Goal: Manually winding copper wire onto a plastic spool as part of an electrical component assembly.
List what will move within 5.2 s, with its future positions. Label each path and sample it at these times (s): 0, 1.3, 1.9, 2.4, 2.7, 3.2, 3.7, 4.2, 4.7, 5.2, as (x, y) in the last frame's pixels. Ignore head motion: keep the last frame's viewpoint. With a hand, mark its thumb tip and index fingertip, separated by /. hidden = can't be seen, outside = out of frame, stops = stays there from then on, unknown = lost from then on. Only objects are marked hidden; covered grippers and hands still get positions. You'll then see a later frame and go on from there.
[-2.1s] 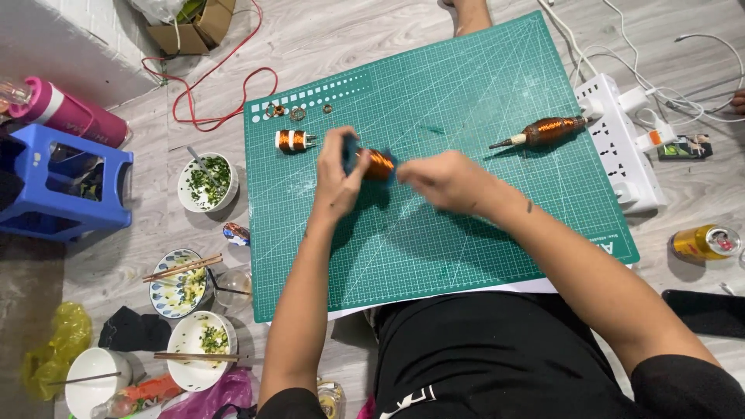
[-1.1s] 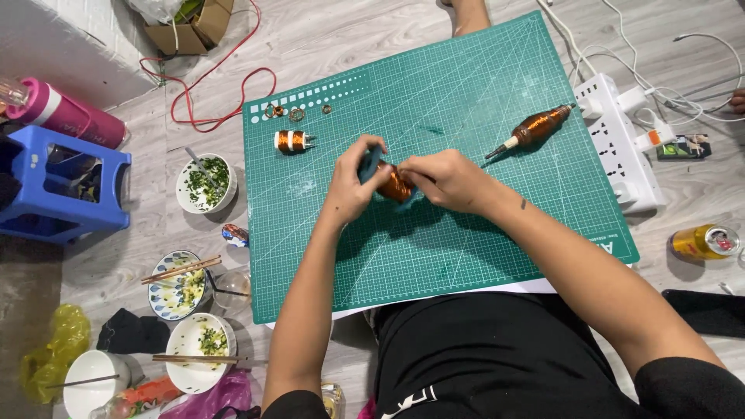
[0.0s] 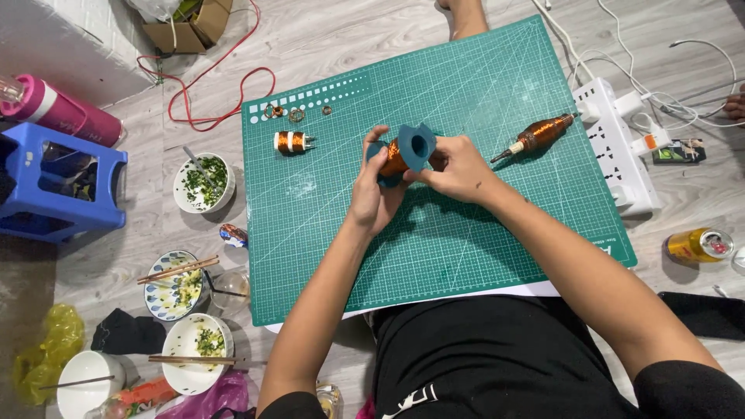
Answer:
blue plastic spool wound with copper wire: (400, 157) (369, 166) (369, 170) stops
left hand: (383, 149)/(385, 129) (391, 166)/(384, 156) (387, 166)/(382, 155) (395, 168)/(386, 156) (401, 173)/(392, 160) (401, 173)/(393, 160) (403, 172)/(396, 156) (402, 175)/(398, 164) (404, 174)/(392, 165) (402, 169)/(399, 169)
right hand: (402, 170)/(428, 172) (430, 145)/(418, 141) (419, 148)/(413, 148) (416, 175)/(413, 173) (421, 151)/(416, 145) (423, 149)/(406, 116) (421, 147)/(416, 146) (424, 141)/(416, 147) (428, 155)/(415, 162) (433, 151)/(439, 160)

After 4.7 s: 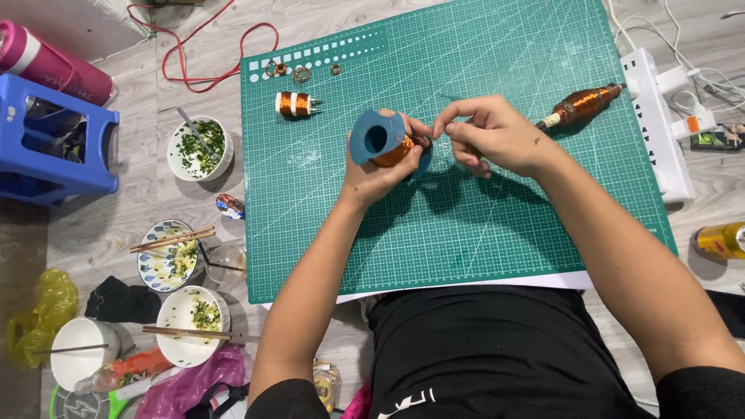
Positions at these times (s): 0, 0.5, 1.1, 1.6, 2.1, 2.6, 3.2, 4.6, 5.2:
blue plastic spool wound with copper wire: (388, 142) (390, 142) (400, 144) (405, 146) (402, 144) (396, 142) (335, 119) (394, 138) (422, 140)
left hand: (424, 147)/(412, 136) (422, 142)/(418, 141) (433, 156)/(429, 146) (436, 157)/(432, 144) (431, 154)/(428, 141) (429, 146)/(426, 140) (369, 125)/(358, 106) (414, 159)/(403, 143) (441, 160)/(407, 117)
right hand: (451, 126)/(437, 134) (458, 123)/(464, 134) (478, 108)/(493, 114) (480, 109)/(475, 103) (473, 113)/(461, 98) (482, 101)/(453, 98) (500, 130)/(491, 137) (437, 162)/(427, 152) (449, 150)/(433, 152)

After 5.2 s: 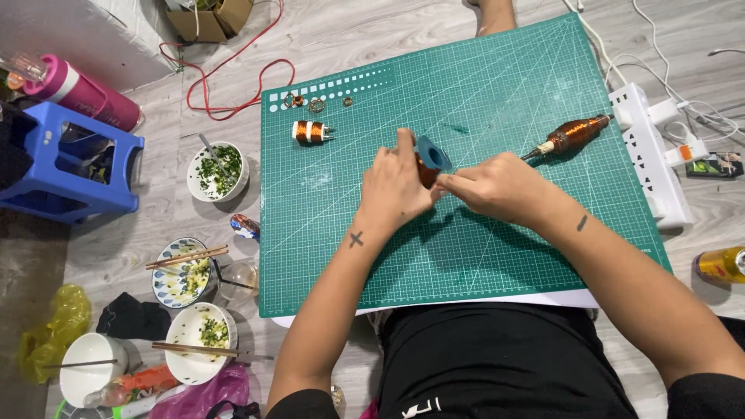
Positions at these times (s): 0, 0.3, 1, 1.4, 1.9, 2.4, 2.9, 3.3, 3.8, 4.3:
blue plastic spool wound with copper wire: (427, 164) (442, 166) (444, 161) (451, 183) (421, 158) (402, 152) (426, 184) (421, 196) (415, 151) (438, 146)
left hand: (445, 182)/(413, 143) (440, 191)/(431, 152) (453, 164)/(435, 137) (430, 158)/(451, 156) (415, 146)/(414, 143) (381, 135)/(387, 136) (426, 167)/(427, 165) (419, 174)/(427, 173) (376, 131)/(398, 140) (435, 156)/(416, 139)
right hand: (453, 174)/(438, 175) (460, 167)/(442, 169) (476, 139)/(464, 136) (473, 135)/(461, 133) (441, 185)/(445, 194) (432, 191)/(432, 204) (448, 171)/(446, 173) (448, 170)/(440, 176) (447, 161)/(429, 158) (437, 163)/(460, 175)

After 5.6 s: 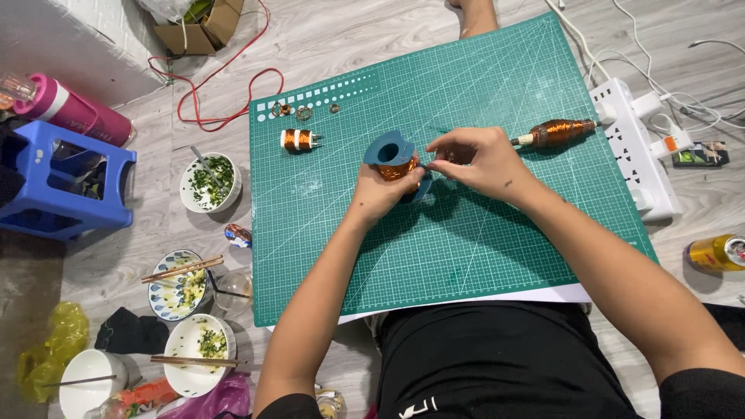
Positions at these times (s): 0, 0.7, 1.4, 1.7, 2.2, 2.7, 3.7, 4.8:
blue plastic spool wound with copper wire: (396, 164) (400, 167) (393, 164) (393, 164) (397, 164) (394, 167) (383, 159) (336, 147)
left hand: (425, 174)/(416, 158) (426, 172)/(417, 158) (414, 162)/(409, 154) (412, 158)/(408, 152) (414, 160)/(412, 153) (407, 163)/(410, 157) (392, 151)/(392, 146) (345, 140)/(348, 135)
right hand: (437, 165)/(430, 149) (437, 162)/(430, 146) (444, 145)/(436, 123) (441, 144)/(433, 128) (447, 139)/(447, 140) (449, 132)/(456, 137) (442, 145)/(434, 112) (447, 145)/(430, 143)

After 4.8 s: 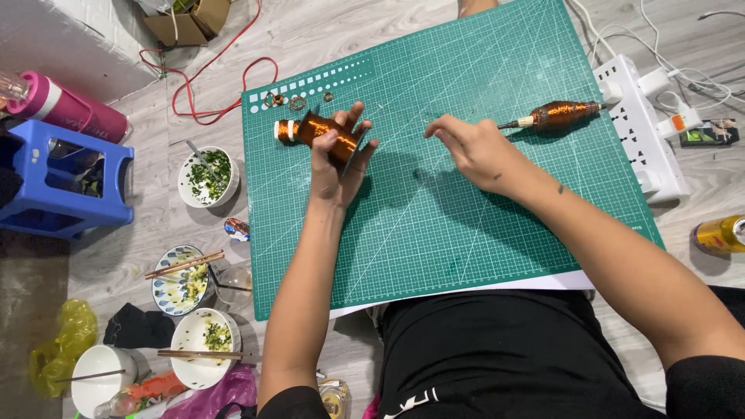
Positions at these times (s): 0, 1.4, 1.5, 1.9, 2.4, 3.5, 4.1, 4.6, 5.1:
blue plastic spool wound with copper wire: (328, 137) (378, 150) (380, 152) (384, 152) (398, 152) (392, 151) (386, 153) stops
left hand: (336, 130)/(340, 125) (408, 165)/(399, 149) (410, 167)/(402, 151) (411, 165)/(405, 152) (421, 167)/(417, 149) (419, 157)/(414, 143) (414, 160)/(406, 141) (406, 158)/(397, 144) (411, 157)/(400, 145)
right hand: (443, 132)/(425, 131) (436, 142)/(417, 122) (433, 142)/(419, 134) (423, 152)/(419, 150) (429, 141)/(429, 142) (425, 142)/(429, 142) (419, 151)/(423, 151) (420, 148)/(420, 145) (421, 151)/(420, 155)

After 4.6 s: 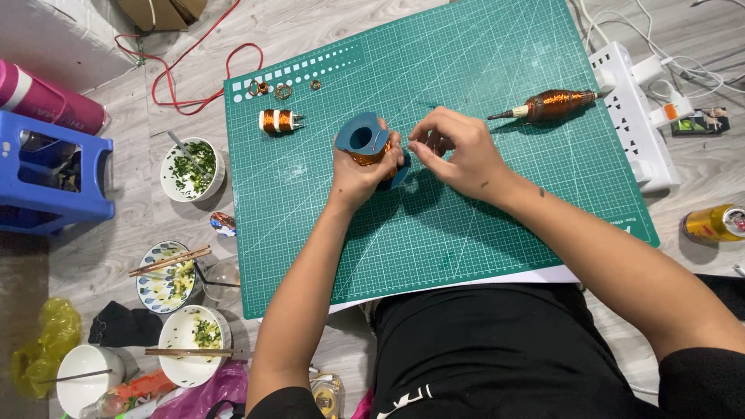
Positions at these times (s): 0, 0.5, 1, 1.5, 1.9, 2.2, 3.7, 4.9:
blue plastic spool wound with copper wire: (370, 147) (373, 147) (374, 142) (344, 130) (350, 133) stops
left hand: (399, 151)/(390, 136) (405, 150)/(393, 138) (399, 144)/(390, 140) (368, 128)/(358, 138) (377, 132)/(366, 139) (372, 131)/(362, 138) (377, 134)/(369, 138) (381, 140)/(370, 118)
right hand: (414, 140)/(414, 137) (415, 144)/(414, 147) (428, 129)/(421, 133) (439, 122)/(430, 118) (431, 131)/(419, 125) (431, 132)/(423, 126) (436, 122)/(431, 120) (429, 129)/(432, 130)

